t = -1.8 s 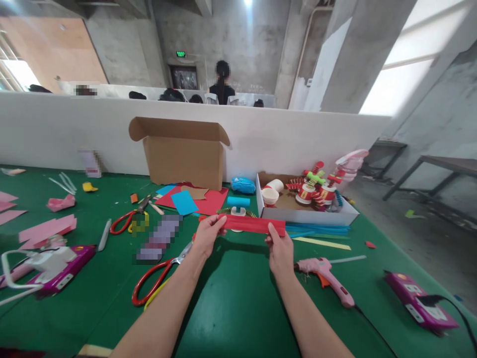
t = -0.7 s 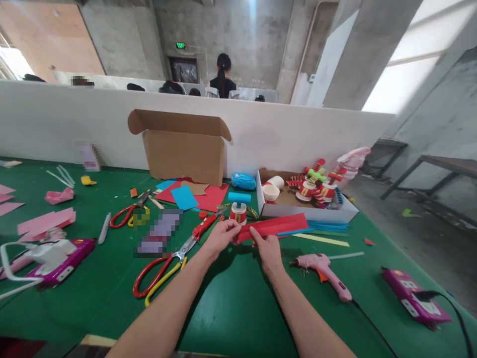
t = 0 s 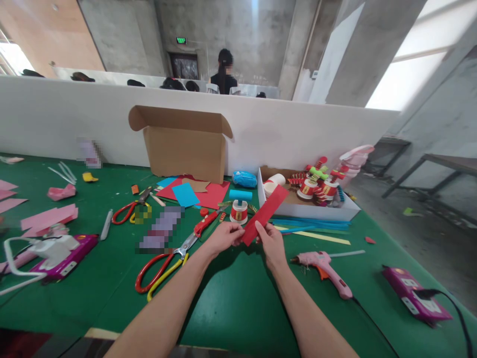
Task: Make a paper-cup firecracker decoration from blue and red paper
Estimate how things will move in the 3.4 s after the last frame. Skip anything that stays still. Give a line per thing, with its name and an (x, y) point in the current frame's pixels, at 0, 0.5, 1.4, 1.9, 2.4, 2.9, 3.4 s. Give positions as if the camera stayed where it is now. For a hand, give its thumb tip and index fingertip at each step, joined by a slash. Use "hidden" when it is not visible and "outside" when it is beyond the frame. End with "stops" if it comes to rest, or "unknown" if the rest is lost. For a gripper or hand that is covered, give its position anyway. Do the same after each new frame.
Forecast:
folded red paper strip: (265, 215) (270, 221) (267, 225) (267, 226) (261, 228) (263, 228) (247, 235)
left hand: (249, 232)/(242, 239) (250, 232)/(243, 234) (252, 233)/(243, 238) (251, 239)/(244, 242) (251, 238)/(242, 240) (241, 235)/(237, 241) (212, 207)/(213, 202)
right hand: (255, 221)/(253, 226) (249, 224)/(252, 235) (253, 223)/(254, 230) (255, 221)/(258, 230) (254, 222)/(254, 231) (256, 220)/(255, 233) (242, 229)/(244, 246)

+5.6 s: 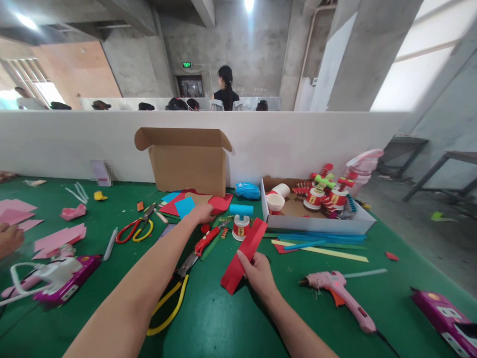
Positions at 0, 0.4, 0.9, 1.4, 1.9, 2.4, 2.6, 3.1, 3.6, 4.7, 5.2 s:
folded red paper strip: (244, 256) (245, 255) (253, 249) (261, 244) (253, 242) (246, 237) (243, 235) (242, 251) (251, 311) (246, 311) (254, 298)
left hand: (214, 218)/(213, 216) (217, 218)/(214, 216) (229, 232)/(224, 241) (254, 255)/(243, 256) (237, 234)/(233, 232) (232, 230)/(227, 233) (227, 227)/(224, 231) (230, 242)/(222, 240) (215, 292)/(220, 280) outside/(241, 310) (240, 349)/(234, 300)
right hand: (238, 249)/(241, 267) (238, 249)/(242, 266) (246, 242)/(248, 257) (254, 238)/(252, 243) (255, 236)/(259, 252) (264, 232)/(267, 242) (270, 232)/(271, 240) (262, 245)/(259, 235) outside/(219, 300) outside/(257, 299) (239, 343)/(235, 300)

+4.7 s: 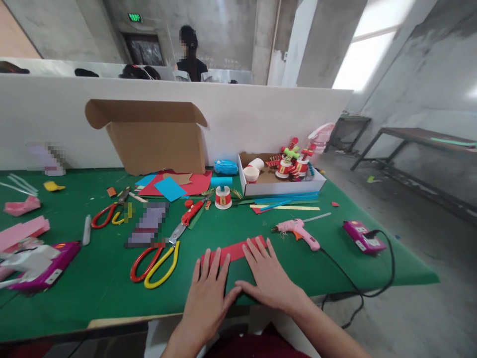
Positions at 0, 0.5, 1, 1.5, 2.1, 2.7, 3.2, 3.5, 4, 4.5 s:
folded red paper strip: (233, 253) (238, 243) (237, 244) (237, 244) (242, 248) stops
red bottle cap: (189, 204) (189, 204) (184, 202) (178, 200) (202, 232) (216, 256) stops
left hand: (237, 285)/(229, 255) (231, 278)/(223, 250) (184, 208)/(190, 206) (178, 204)/(180, 200) (202, 235)/(204, 231) (216, 260)/(217, 261) (201, 256)/(208, 239) (194, 254)/(205, 249) (194, 261)/(212, 250) (196, 259)/(213, 249)
right hand: (234, 283)/(241, 246) (229, 274)/(224, 249) (228, 276)/(223, 252) (228, 275)/(224, 253) (227, 246)/(222, 246) (226, 260)/(219, 252) (216, 267)/(213, 248) (218, 263)/(214, 253) stops

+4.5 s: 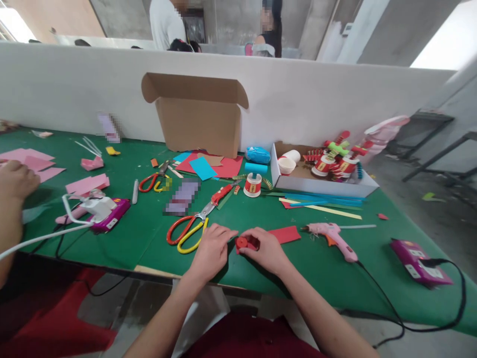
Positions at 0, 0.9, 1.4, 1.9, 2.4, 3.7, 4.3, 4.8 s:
red bottle cap: (241, 243) (250, 238) (250, 233) (251, 232) (246, 229) (243, 234) stops
left hand: (223, 240)/(240, 235) (232, 255)/(234, 257) (230, 242)/(235, 243) (228, 241)/(236, 241) (227, 243)/(238, 239) (227, 242)/(234, 244) (227, 242)/(233, 245) (228, 244)/(244, 232)
right hand: (243, 248)/(242, 239) (246, 242)/(250, 237) (246, 236)/(250, 231) (248, 235)/(250, 227) (244, 231)/(246, 226) (244, 239)/(240, 229) stops

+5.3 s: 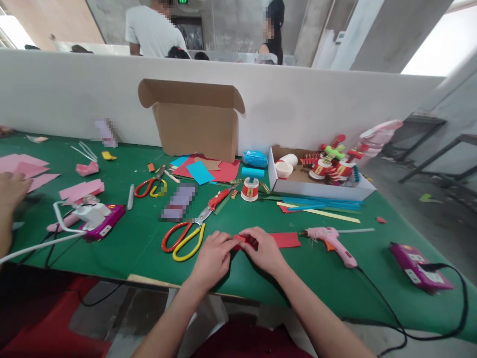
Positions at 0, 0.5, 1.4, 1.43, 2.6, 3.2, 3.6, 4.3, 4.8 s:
right hand: (242, 242)/(239, 238) (242, 244)/(238, 237) (243, 244)/(238, 237) (243, 244)/(238, 237) (262, 231)/(255, 225) (309, 211)/(300, 208) (308, 208)/(301, 210) (302, 200)/(295, 202) (296, 200)/(295, 202)

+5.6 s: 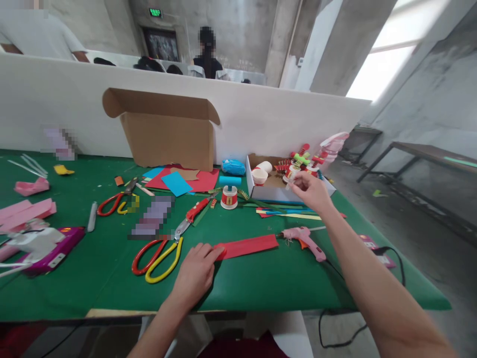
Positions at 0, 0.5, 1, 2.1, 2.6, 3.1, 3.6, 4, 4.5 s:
white pen: (291, 180) (228, 242) (196, 260) (186, 227) (196, 226) (200, 226) (202, 228) (204, 228) (200, 233)
left hand: (208, 260)/(224, 251) (220, 261)/(216, 230) (198, 256)/(206, 251) (195, 224)/(194, 224) (202, 224)/(201, 227) (205, 224)/(205, 228) (208, 225)/(208, 229) (209, 226)/(209, 229) (205, 231)/(205, 235)
right hand: (288, 185)/(290, 183) (230, 245)/(229, 245) (272, 206)/(273, 205) (218, 251)/(217, 233) (221, 252)/(216, 241) stops

